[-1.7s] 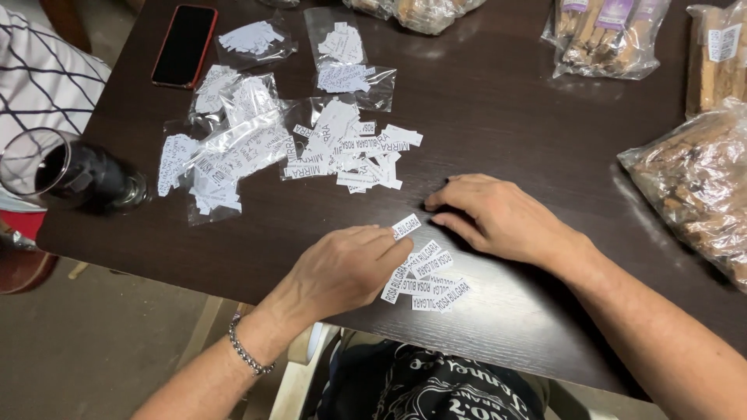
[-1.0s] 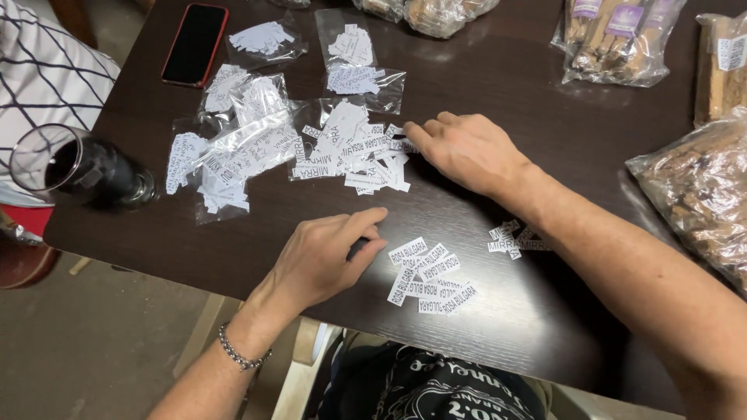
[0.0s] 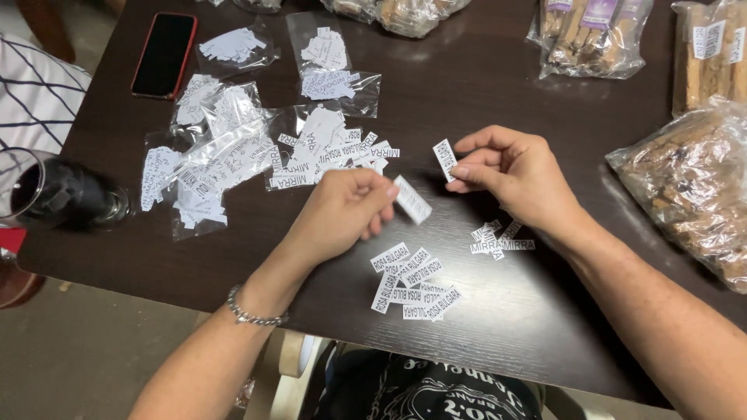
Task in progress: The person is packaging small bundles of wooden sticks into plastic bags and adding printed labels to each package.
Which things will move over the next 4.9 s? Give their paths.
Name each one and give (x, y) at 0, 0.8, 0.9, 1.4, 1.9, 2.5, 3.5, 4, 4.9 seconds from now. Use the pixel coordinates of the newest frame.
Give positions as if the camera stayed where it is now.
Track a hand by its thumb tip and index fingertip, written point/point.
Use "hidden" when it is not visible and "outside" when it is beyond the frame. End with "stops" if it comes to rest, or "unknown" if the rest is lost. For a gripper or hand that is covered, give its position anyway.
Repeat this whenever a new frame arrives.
Rosa Bulgara paper label: (411, 199) (393, 253) (393, 253) (393, 253) (393, 253) (393, 253) hidden hidden hidden
Rosa Bulgara paper label: (446, 160) (416, 270) (416, 270) (416, 270) (416, 270) (416, 270) hidden hidden hidden
Mirra paper label: hidden (369, 154) (368, 157) (435, 178) (492, 183) (461, 183) hidden hidden hidden
white paper label: hidden hidden hidden (409, 174) (409, 174) (403, 175) (396, 227) (392, 252) hidden
white paper label: hidden hidden hidden hidden (433, 179) (433, 179) (432, 187) (422, 195) (418, 183)
left hand: (392, 192)/(397, 208) (337, 164)/(335, 159) (331, 165)/(333, 158) (345, 149)/(356, 137) (389, 160)/(436, 131) (393, 181)/(399, 157) (389, 229)/(374, 243) (380, 182)/(380, 168) (375, 166)/(373, 138)
right hand: (458, 173)/(455, 149) (400, 181)/(378, 152) (399, 181)/(380, 150) (469, 197)/(454, 158) (522, 199)/(508, 156) (455, 198)/(449, 173) (440, 195)/(437, 185) (436, 196)/(429, 187) (447, 195)/(444, 185)

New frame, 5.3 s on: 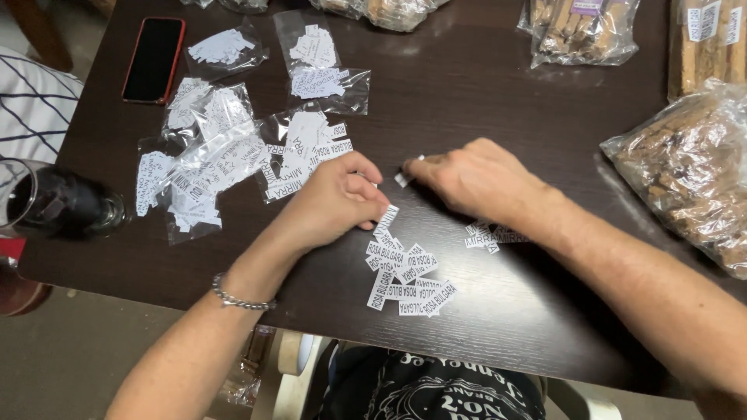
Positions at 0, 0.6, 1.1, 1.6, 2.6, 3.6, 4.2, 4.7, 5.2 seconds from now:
Rosa Bulgara paper label: (385, 220) (390, 243) hidden hidden hidden hidden hidden hidden hidden
Mirra paper label: hidden (405, 153) (454, 172) (468, 169) stops
Rosa Bulgara paper label: hidden hidden hidden (392, 167) (377, 252) stops
Mirra paper label: hidden hidden hidden hidden hidden (372, 168) (491, 193) (491, 193) hidden
left hand: (382, 215)/(381, 184) (397, 171)/(397, 156) (397, 151)/(400, 150) (399, 189)/(402, 183) (367, 188)/(367, 157) (365, 166)/(357, 143) (429, 175)/(428, 149) (304, 159)/(297, 134) (326, 159)/(333, 130)
right hand: (426, 183)/(418, 179) (434, 158)/(403, 127) (455, 168)/(437, 102) (568, 172)/(571, 143) (565, 180)/(563, 152) (562, 181)/(557, 155) (562, 181)/(559, 155) (490, 294)/(464, 275) (565, 195)/(560, 167)

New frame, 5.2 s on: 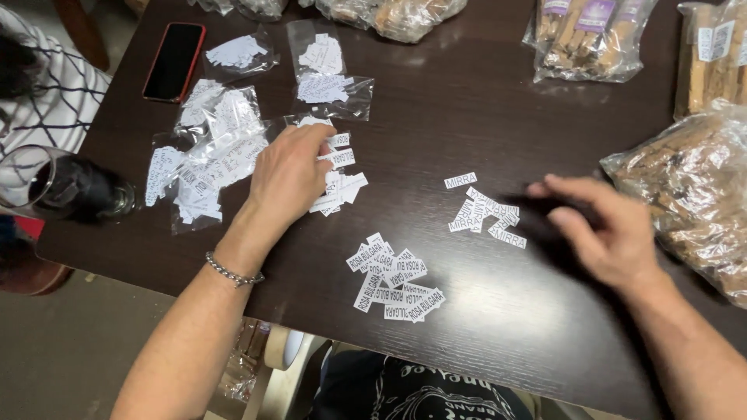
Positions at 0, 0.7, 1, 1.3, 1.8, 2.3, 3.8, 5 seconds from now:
Rosa Bulgara paper label: (337, 157) (378, 232) stops
Mirra paper label: hidden hidden hidden hidden (355, 175) (445, 208) (445, 208) hidden
left hand: (324, 162)/(332, 135) (352, 186)/(346, 157) (338, 179)/(360, 179) (345, 165)/(355, 153) (352, 163)/(346, 145) (394, 154)/(388, 134) (342, 226)/(359, 205) (280, 207)/(317, 188)
right hand: (554, 210)/(550, 181) (587, 174)/(579, 164) (585, 174)/(578, 166) (582, 176)/(574, 168) (577, 177)/(571, 168) (575, 178)/(570, 169) stops

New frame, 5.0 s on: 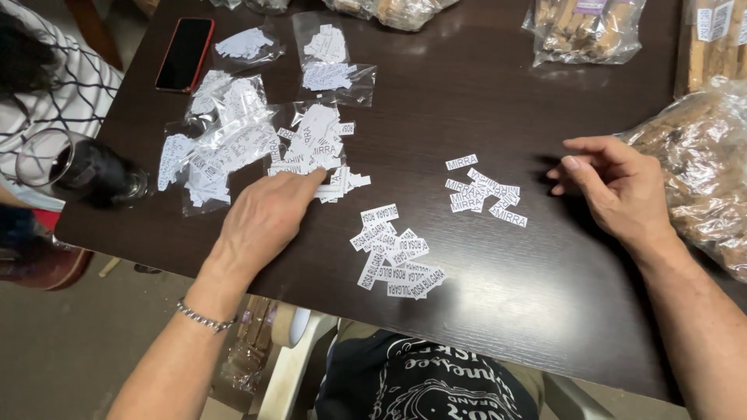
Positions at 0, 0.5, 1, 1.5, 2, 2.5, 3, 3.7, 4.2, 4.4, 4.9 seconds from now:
Rosa Bulgara paper label: hidden (302, 165) (335, 197) (388, 258) hidden hidden hidden hidden hidden hidden hidden
Mirra paper label: hidden hidden hidden hidden (359, 152) (437, 181) (437, 181) (437, 181) (437, 181) (437, 181) hidden
Mirra paper label: hidden hidden hidden hidden hidden hidden hidden hidden (318, 144) (377, 152) (450, 139)
left hand: (284, 191)/(319, 172) (288, 179)/(296, 182) (328, 202)/(325, 201) (303, 162)/(332, 150) (334, 156)/(355, 147) (330, 174)/(347, 161) (330, 264)/(344, 238) (389, 216)/(394, 176) (299, 185)/(329, 143) (328, 172)/(364, 128) (393, 155)/(399, 95)

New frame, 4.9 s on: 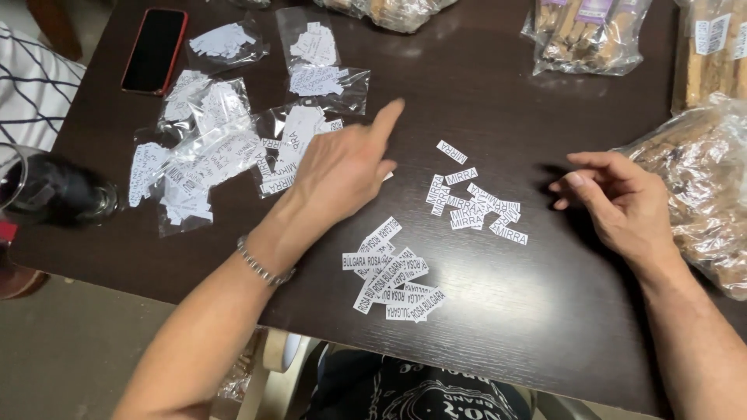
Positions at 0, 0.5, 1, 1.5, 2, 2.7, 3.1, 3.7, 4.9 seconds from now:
clear plastic label bag: (292, 140) (292, 140) (292, 140) (292, 140) (292, 140) (292, 140) (292, 140) (303, 130) (336, 144)
Mirra paper label: hidden (379, 164) (378, 168) (434, 188) (434, 188) (434, 188) hidden hidden hidden
left hand: (391, 167)/(397, 105) (350, 171)/(373, 134) (377, 163)/(373, 159) (403, 136)/(410, 135) (251, 152)/(252, 145) (351, 175)/(346, 132) (327, 124)/(357, 102) (317, 154)/(302, 106) (321, 116)/(325, 68)
right hand: (572, 176)/(569, 162) (571, 174)/(567, 162) (569, 174)/(563, 162) (565, 177)/(561, 164) (566, 176)/(560, 164) (565, 176)/(561, 163) (568, 175)/(562, 164) (563, 176)/(557, 163) (454, 151)/(448, 132)

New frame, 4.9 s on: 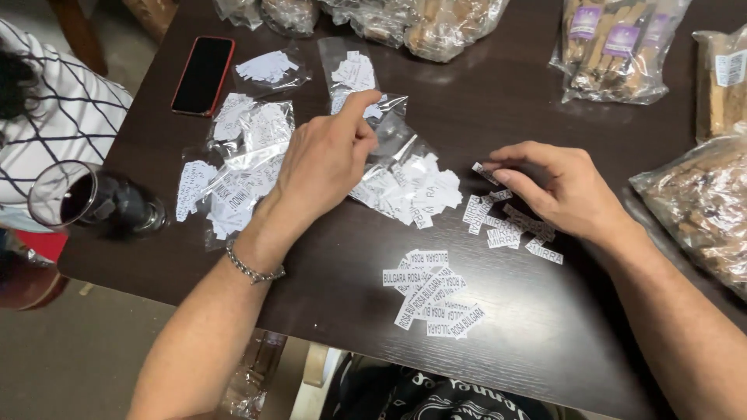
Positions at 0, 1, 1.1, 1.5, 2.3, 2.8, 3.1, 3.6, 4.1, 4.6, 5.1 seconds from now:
clear plastic label bag: (391, 169) (441, 147) (460, 144) (519, 131) (568, 133) (514, 122) (502, 118) (494, 89) (461, 113) (461, 144) (450, 153)
Rosa Bulgara paper label: hidden hidden hidden hidden hidden hidden hidden (446, 113) (435, 127) (435, 151) (434, 156)
left hand: (370, 142)/(378, 98) (356, 109)/(369, 65) (359, 100)/(371, 53) (363, 80)/(380, 19) (423, 107)/(436, 55) (417, 109)/(421, 55) (422, 104)/(424, 48) (424, 91)/(398, 42) (415, 90)/(388, 73) (409, 94)/(389, 85) (406, 100)/(383, 93)
right hand: (498, 177)/(491, 158) (543, 247)/(527, 213) (544, 237)/(532, 198) (532, 193)/(524, 158) (453, 142)/(491, 55) (458, 114)/(478, 58) (468, 101)/(480, 53) (498, 77)/(517, 34) (444, 146)/(447, 130) (444, 158)/(453, 139) (431, 178)/(428, 167)

